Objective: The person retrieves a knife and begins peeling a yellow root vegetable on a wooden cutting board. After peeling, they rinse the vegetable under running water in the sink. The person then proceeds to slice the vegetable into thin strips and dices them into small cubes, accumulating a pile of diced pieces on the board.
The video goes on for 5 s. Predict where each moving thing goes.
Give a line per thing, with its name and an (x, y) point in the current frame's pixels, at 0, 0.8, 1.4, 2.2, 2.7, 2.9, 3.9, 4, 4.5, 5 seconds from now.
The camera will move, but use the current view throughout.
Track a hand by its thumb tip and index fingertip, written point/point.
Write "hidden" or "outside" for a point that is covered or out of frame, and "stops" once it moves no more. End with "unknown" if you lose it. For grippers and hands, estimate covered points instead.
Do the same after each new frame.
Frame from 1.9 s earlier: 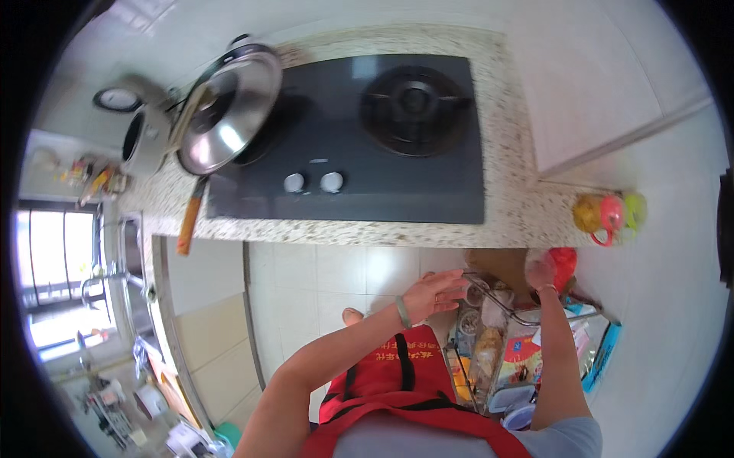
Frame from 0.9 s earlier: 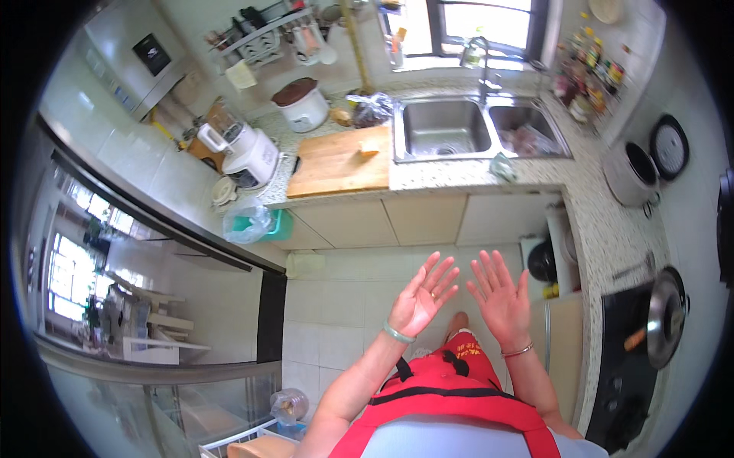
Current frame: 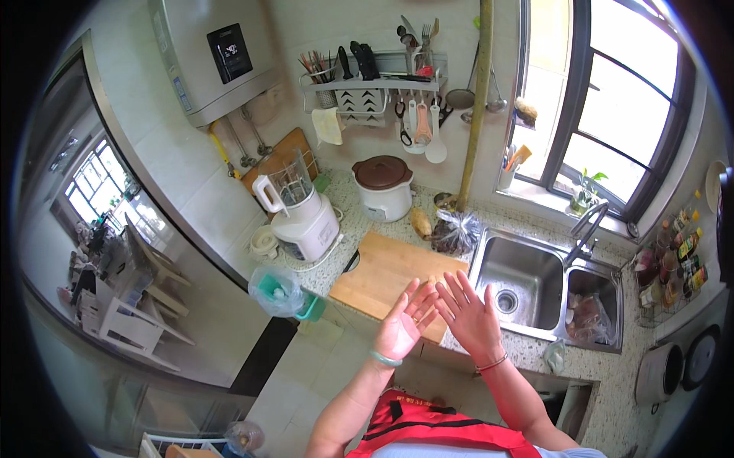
cleaver with black handle: (362, 69) (362, 69) (365, 64) (357, 51) (357, 60) (352, 53) (449, 238) (455, 264) (469, 301) (474, 300)
wooden cutting board: (396, 282) (396, 282) (396, 282) (396, 282) (396, 282) (396, 282) (396, 282) (401, 291) (401, 298) (407, 288)
left hand: (403, 294)/(416, 279) (372, 72)/(365, 70) (373, 69)/(360, 66) (356, 33)/(344, 24) (361, 41)/(348, 27) (352, 27)/(342, 15) (374, 249)/(376, 239) (360, 271)/(352, 259) (354, 288)/(346, 274) (433, 306)/(436, 274)
right hand: (492, 283)/(457, 271) (391, 60)/(385, 70) (377, 53)/(378, 65) (381, 52)/(375, 62) (368, 48)/(349, 66) (366, 39)/(351, 54) (434, 252)/(438, 253) (441, 276)/(445, 275) (453, 312)/(456, 312) (459, 311)/(458, 311)

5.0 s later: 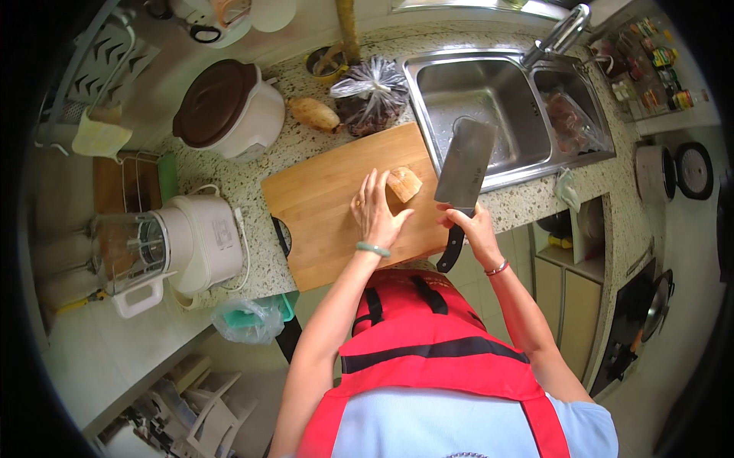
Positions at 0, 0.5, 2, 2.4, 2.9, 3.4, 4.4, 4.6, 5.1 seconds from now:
cleaver with black handle: (462, 185) (455, 188) (390, 234) (382, 225) (387, 218) (394, 216) (385, 200) (386, 204) (388, 193)
yellow vegetable chunk: (404, 183) (387, 217) (384, 213) (385, 212) (384, 214) (382, 216) (380, 214) (377, 216) (383, 223)
left hand: (407, 210)/(385, 173) (377, 235)/(384, 204) (367, 222)/(368, 220) (377, 224)/(367, 217) (379, 223)/(370, 218) (379, 219)/(364, 212) (378, 215)/(362, 206) (372, 214)/(358, 205) (376, 224)/(368, 207)
right hand: (451, 210)/(447, 206) (455, 221)/(453, 212) (420, 247)/(416, 220) (412, 239)/(408, 213) (411, 231)/(410, 219) (417, 231)/(419, 228) (404, 213)/(406, 214) (402, 217)/(404, 217) (413, 216)/(410, 207)

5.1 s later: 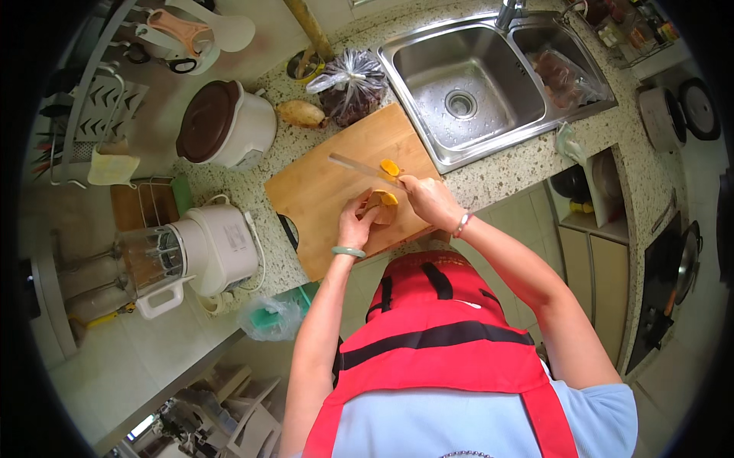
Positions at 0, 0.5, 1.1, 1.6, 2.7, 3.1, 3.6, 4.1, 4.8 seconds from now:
cleaver with black handle: (382, 176) (396, 221) (372, 204) (393, 214) (398, 197) (392, 209) (393, 213) (373, 200) (369, 182)
left hand: (377, 209)/(368, 194) (370, 210)/(364, 208) (377, 211)/(365, 202) (379, 213)/(367, 208) (380, 210)/(368, 204) (377, 215)/(364, 210) (378, 214)/(365, 211) (378, 213)/(366, 211) (374, 210)/(359, 209)
right hand: (410, 194)/(406, 187) (427, 233)/(418, 208) (401, 214)/(400, 203) (421, 230)/(416, 212) (419, 217)/(420, 216) (419, 224)/(417, 213) (421, 230)/(421, 223) (401, 217)/(404, 214) (392, 198)/(392, 195)

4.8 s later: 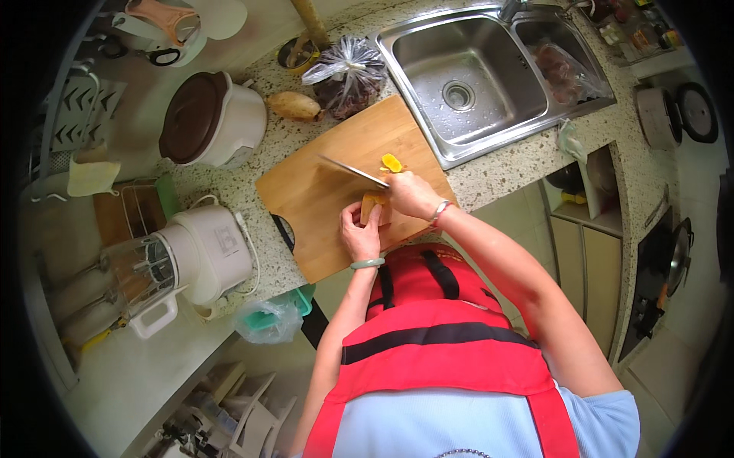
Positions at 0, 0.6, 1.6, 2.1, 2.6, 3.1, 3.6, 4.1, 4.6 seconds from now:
cleaver with black handle: (369, 177) (385, 200) (390, 225) (389, 225) (369, 215) (385, 213) (371, 202) (380, 211) (390, 230)
left hand: (375, 207)/(358, 205) (383, 219)/(361, 213) (366, 220)/(350, 214) (368, 224)/(357, 214) (371, 218)/(358, 213) (374, 218)/(363, 217) (376, 216)/(364, 215) (367, 213)/(357, 212) (366, 220)/(357, 217)
right hand: (394, 194)/(393, 190) (406, 221)/(401, 215) (421, 240)/(412, 214) (420, 243)/(415, 216) (400, 229)/(401, 220) (413, 230)/(415, 227) (396, 215)/(399, 210) (413, 226)/(407, 213) (418, 252)/(416, 236)

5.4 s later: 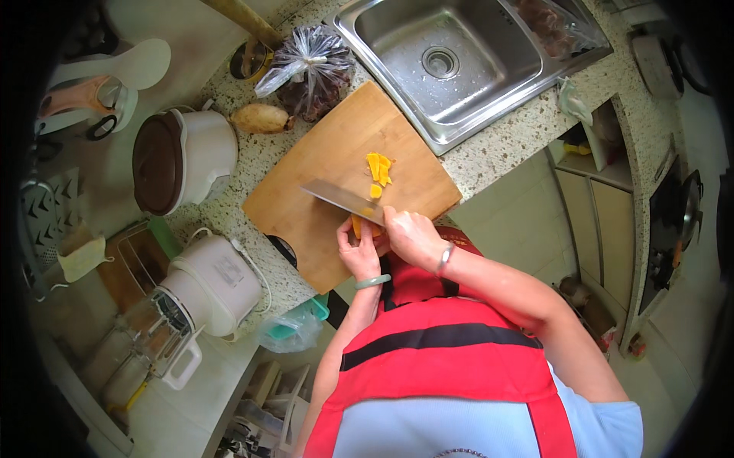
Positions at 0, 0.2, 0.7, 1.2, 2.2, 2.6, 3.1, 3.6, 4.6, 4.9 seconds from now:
cleaver with black handle: (364, 207) (380, 225) (374, 220) (364, 204) (392, 223) (394, 229) (382, 226) (393, 220) (377, 203) (364, 180)
yellow vegetable chunk: (366, 223) (365, 215) (364, 218) (367, 221) (373, 210) (374, 211) (374, 210) (375, 213) stops
left hand: (364, 220)/(353, 218) (364, 220)/(351, 218) (365, 222)/(351, 220) (368, 220)/(357, 216) (367, 219)/(354, 213) (371, 223)/(362, 218) (374, 224)/(364, 216) (374, 218)/(363, 215) (373, 216)/(362, 211) (369, 215)/(352, 203)
right hand: (394, 229)/(396, 221) (413, 246)/(413, 236) (406, 243)/(408, 235) (393, 225)/(395, 218) (427, 236)/(419, 213) (430, 241)/(419, 216) (417, 237)/(408, 213) (428, 235)/(430, 226) (407, 214)/(405, 204) (402, 198)/(396, 191)

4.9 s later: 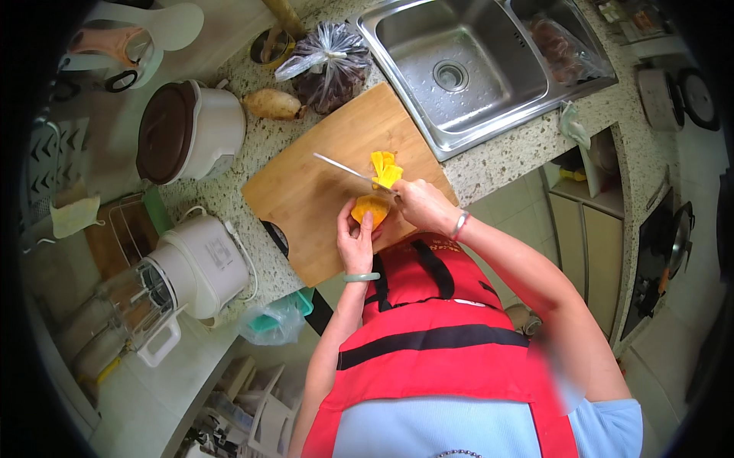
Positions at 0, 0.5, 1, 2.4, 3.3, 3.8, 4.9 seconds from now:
cleaver with black handle: (366, 177) (395, 228) (380, 213) (401, 194) (456, 187) (433, 193) (292, 322)
yellow vegetable chunk: (369, 211) (374, 209) (370, 211) (344, 208) stops
bunch of yellow peels: (385, 168) (385, 168) (385, 168) (385, 168) (385, 169) (388, 171) (267, 332)
left hand: (367, 212)/(351, 199) (377, 219)/(355, 212) (377, 219)/(353, 209) (333, 215)/(324, 206) (389, 189)/(366, 152) (394, 186)/(372, 155) (285, 317)/(265, 314)
right hand: (401, 199)/(396, 192) (429, 248)/(420, 224) (414, 238)/(413, 223) (432, 207)/(421, 180) (471, 208)/(474, 210) (440, 207)/(453, 219) (311, 328)/(328, 324)

